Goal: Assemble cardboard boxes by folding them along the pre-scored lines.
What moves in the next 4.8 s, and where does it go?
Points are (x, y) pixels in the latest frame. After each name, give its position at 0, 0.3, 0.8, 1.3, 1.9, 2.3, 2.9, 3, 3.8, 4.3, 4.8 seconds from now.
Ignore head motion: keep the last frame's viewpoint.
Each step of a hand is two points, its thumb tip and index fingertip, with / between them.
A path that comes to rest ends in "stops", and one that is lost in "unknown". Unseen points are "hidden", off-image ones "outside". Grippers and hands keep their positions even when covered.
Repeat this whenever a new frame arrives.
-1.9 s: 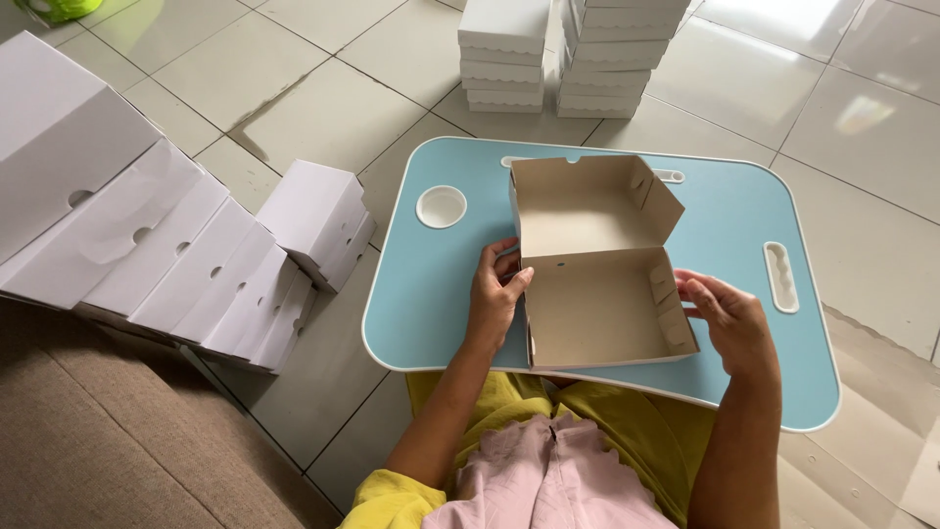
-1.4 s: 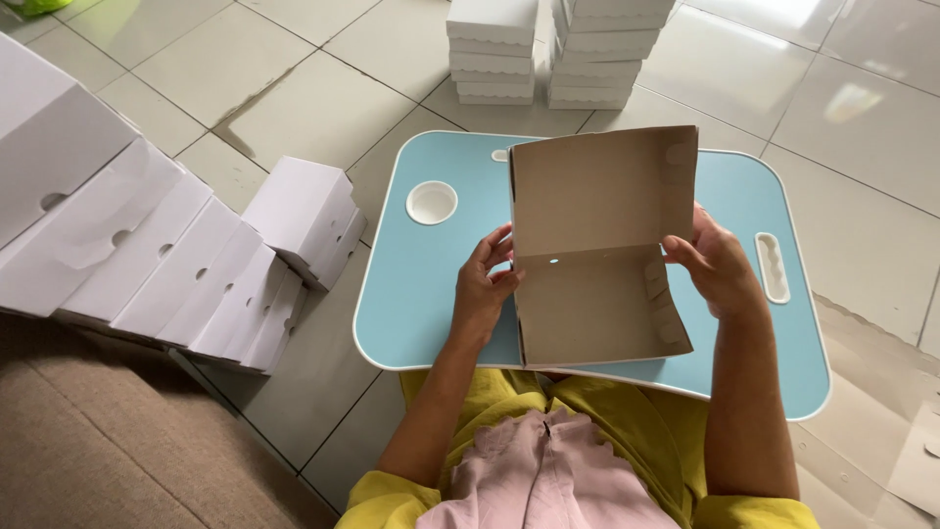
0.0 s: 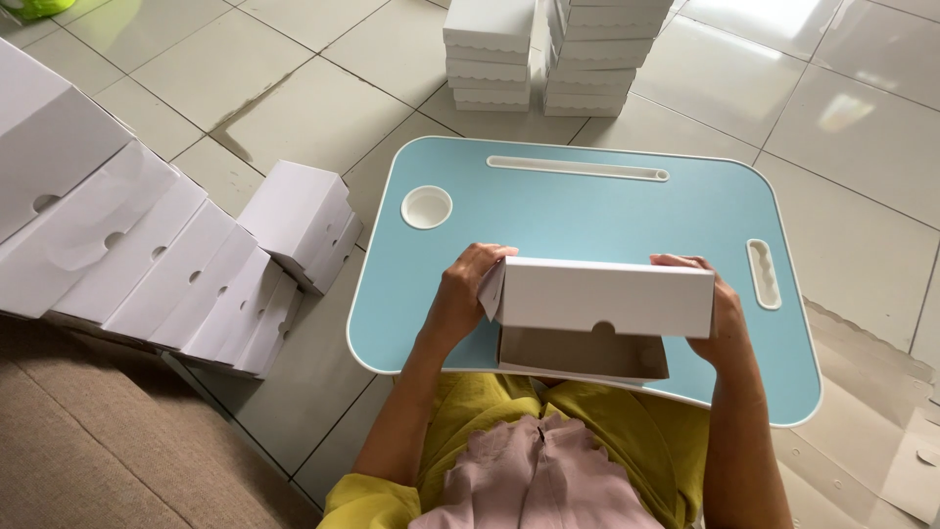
white cardboard box with hinged lid: (599, 312) (593, 313) (588, 318) (585, 316) (585, 298) (585, 301) (548, 288) (521, 272) (322, 197) (293, 194) (282, 205)
left hand: (501, 273)/(514, 253) (498, 281)/(510, 252) (464, 294)/(493, 248) (544, 342)/(553, 302) (539, 342)/(560, 298) (536, 350)/(559, 301) (530, 331)/(508, 267) (508, 326)/(464, 256) (319, 264)/(292, 257) (287, 260)/(299, 269) (275, 262)/(294, 282)
right hand: (671, 299)/(660, 275) (658, 312)/(650, 265) (670, 342)/(661, 264) (677, 356)/(679, 307) (638, 360)/(637, 321) (550, 334)/(556, 308) (623, 318)/(645, 273) (594, 308)/(612, 260) (431, 234)/(425, 196) (429, 257)/(412, 222) (424, 260)/(408, 232)

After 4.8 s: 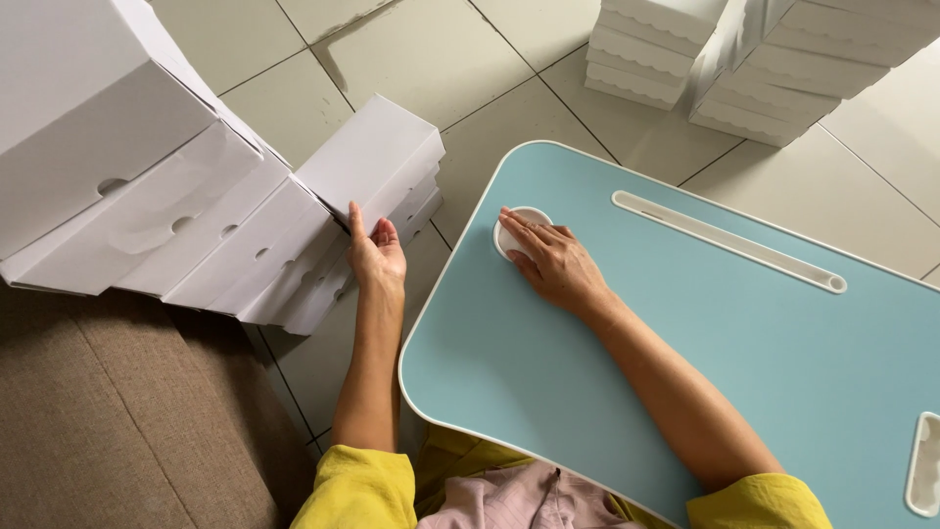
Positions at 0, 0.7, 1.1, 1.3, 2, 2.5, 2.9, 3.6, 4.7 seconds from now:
white cardboard box with hinged lid: (370, 162) (367, 103) stops
flat die-cut cardboard box blank: outside outside outside outside outside outside outside outside (742, 333)
left hand: (347, 202)/(361, 226) (434, 243)/(432, 217) (529, 281)/(522, 231) (548, 260)/(543, 208) (679, 279)/(680, 222) (825, 371)/(852, 308) (870, 426)/(904, 366) (890, 479)/(926, 425) (630, 235)/(651, 171)
right hand: (509, 253)/(501, 217) (515, 250)/(507, 231) (536, 240)/(534, 216) (557, 240)/(558, 207) (736, 273)/(754, 238) (776, 414)/(830, 410) (790, 468)/(833, 469) outside (720, 489)/(760, 428)

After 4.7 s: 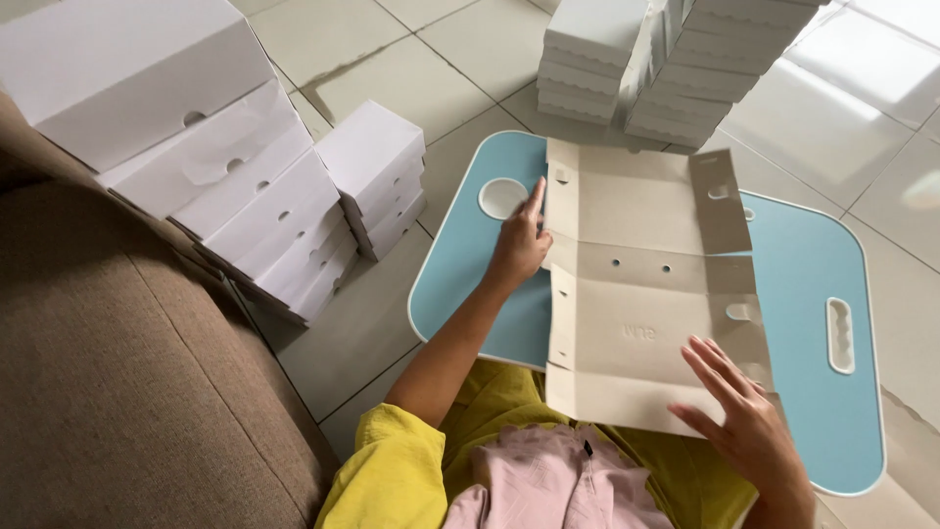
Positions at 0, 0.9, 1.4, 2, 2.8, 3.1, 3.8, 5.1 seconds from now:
flat die-cut cardboard box blank: (646, 282) hidden outside hidden hidden hidden (788, 528) (690, 423)
left hand: (542, 233)/(540, 178) (545, 362)/(542, 348) (544, 348)/(542, 342) (599, 380)/(606, 337) (596, 407)/(581, 309) (600, 415)/(611, 328) (506, 359)/(573, 320) (513, 306)/(515, 267)
right hand: (675, 411)/(685, 351) (647, 381)/(631, 349) (649, 358)/(641, 340) (624, 340)/(622, 307) (629, 383)/(664, 327) (592, 397)/(619, 330) (661, 397)/(678, 346) (757, 313)/(764, 325)

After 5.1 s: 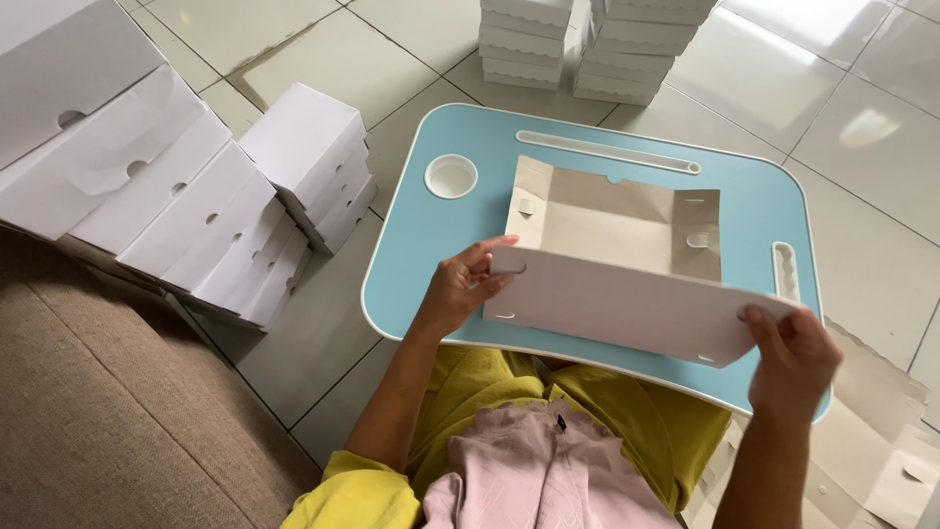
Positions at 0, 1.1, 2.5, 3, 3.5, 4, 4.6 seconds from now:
flat die-cut cardboard box blank: (617, 272) (606, 267) (593, 266) (595, 264) (602, 279) stops
left hand: (508, 277)/(514, 240) (588, 321)/(599, 289) (590, 330)/(589, 283) (591, 331)/(589, 283) (593, 332)/(592, 283) (600, 328)/(596, 281) (633, 302)/(618, 230)
right hand: (751, 310)/(758, 323) (643, 281)/(643, 263) (626, 201)/(642, 181) (629, 201)/(642, 178) (649, 214)/(665, 236) (629, 229)/(633, 232) (629, 234)/(623, 223)

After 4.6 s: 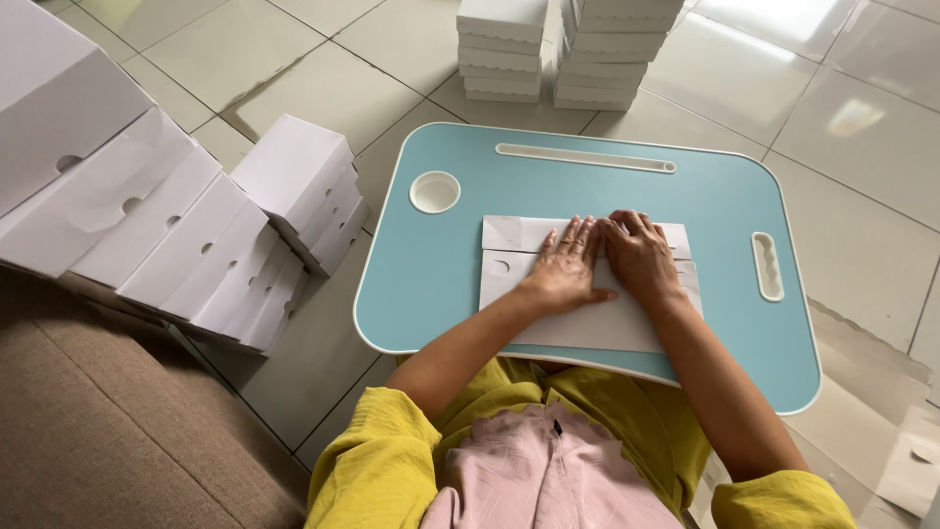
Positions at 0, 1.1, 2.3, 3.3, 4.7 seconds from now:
flat die-cut cardboard box blank: (589, 282) (584, 282) (594, 274) (593, 260) (602, 252)
left hand: (616, 300)/(597, 232) (554, 268)/(529, 216) (583, 214)/(562, 212) (539, 189)/(526, 192) (543, 228)/(542, 195)
right hand: (607, 235)/(601, 225) (628, 239)/(651, 209) (648, 224)/(658, 203) (651, 206)/(699, 186) (665, 205)/(709, 183)

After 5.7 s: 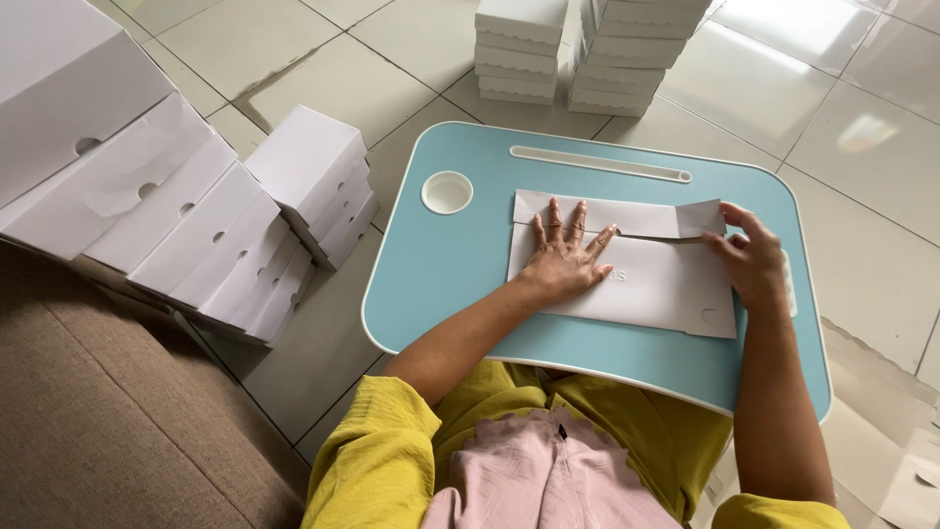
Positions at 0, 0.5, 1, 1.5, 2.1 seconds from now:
left hand: (613, 265)/(613, 223) (614, 266)/(612, 227) (612, 267)/(610, 227) (585, 271)/(574, 224) (559, 292)/(550, 245)
right hand: (709, 235)/(719, 209) (699, 245)/(705, 203) (621, 242)/(630, 215) (627, 237)/(645, 211) (543, 265)/(540, 239)

